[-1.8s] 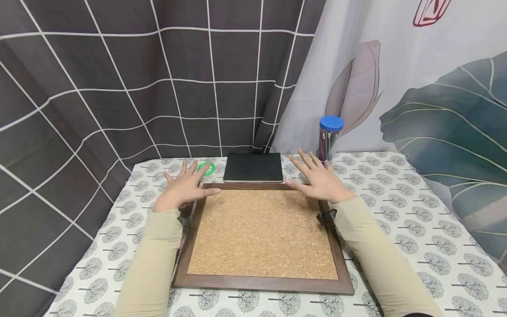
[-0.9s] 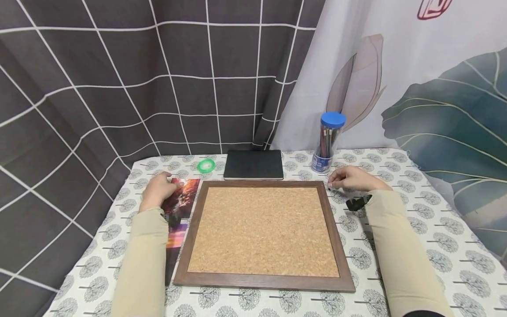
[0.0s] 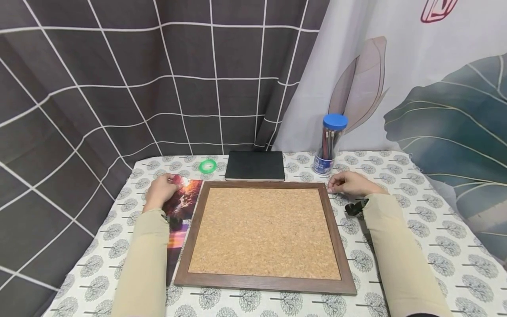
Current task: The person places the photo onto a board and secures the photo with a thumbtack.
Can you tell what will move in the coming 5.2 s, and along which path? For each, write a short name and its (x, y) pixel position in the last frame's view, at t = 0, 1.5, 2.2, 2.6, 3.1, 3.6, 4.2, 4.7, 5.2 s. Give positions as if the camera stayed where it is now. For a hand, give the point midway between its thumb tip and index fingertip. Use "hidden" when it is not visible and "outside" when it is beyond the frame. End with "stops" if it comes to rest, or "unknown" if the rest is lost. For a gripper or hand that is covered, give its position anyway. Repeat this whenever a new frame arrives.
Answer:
red autumn stream photo: (182, 198) (183, 178) (219, 201) (220, 207) (220, 211) stops
small thumbtack: (330, 189) (313, 172) (245, 175) (227, 183) (227, 189) stops
left hand: (179, 182) (179, 157) (219, 180) (220, 188) (221, 193) stops
right hand: (333, 191) (317, 174) (248, 175) (229, 182) (229, 187) (229, 190) stops

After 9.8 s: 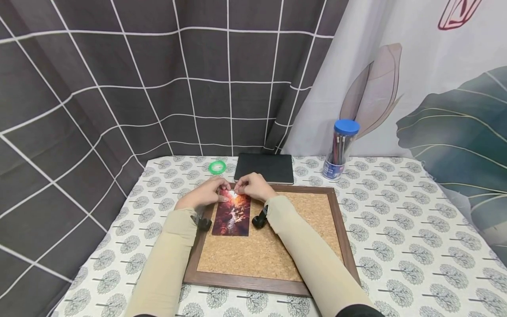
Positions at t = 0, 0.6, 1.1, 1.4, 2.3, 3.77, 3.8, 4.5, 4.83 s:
red autumn stream photo: (232, 213) (233, 213) (245, 215) stops
purple sunset photo: hidden hidden (182, 252) (182, 252) (182, 252) (174, 254) (174, 254) (178, 235) (199, 218)
small thumbtack: hidden hidden hidden hidden hidden (342, 194) (343, 194) (338, 188) (328, 184)
left hand: (231, 196) (231, 196) (227, 190) (206, 195) (185, 219) (177, 228) (177, 228) (178, 207) (193, 191)
right hand: (239, 191) (239, 192) (246, 188) (285, 177) (346, 190) (348, 194) (348, 194) (344, 189) (333, 185)

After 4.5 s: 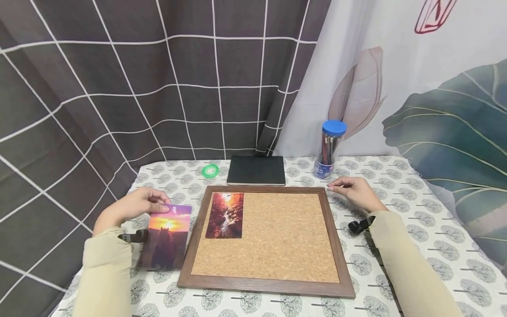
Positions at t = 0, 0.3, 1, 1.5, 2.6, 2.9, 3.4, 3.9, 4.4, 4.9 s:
purple sunset photo: (166, 237) (186, 220) (243, 209) (263, 214) stops
small thumbtack: (328, 188) (317, 184) (285, 183) (264, 182) (263, 194) stops
left hand: (171, 211) (185, 194) (236, 188) (261, 195) (258, 197) (258, 198) (258, 198) (258, 198) (260, 199) (264, 203)
right hand: (333, 188) (322, 185) (289, 183) (268, 184) (267, 195) stops

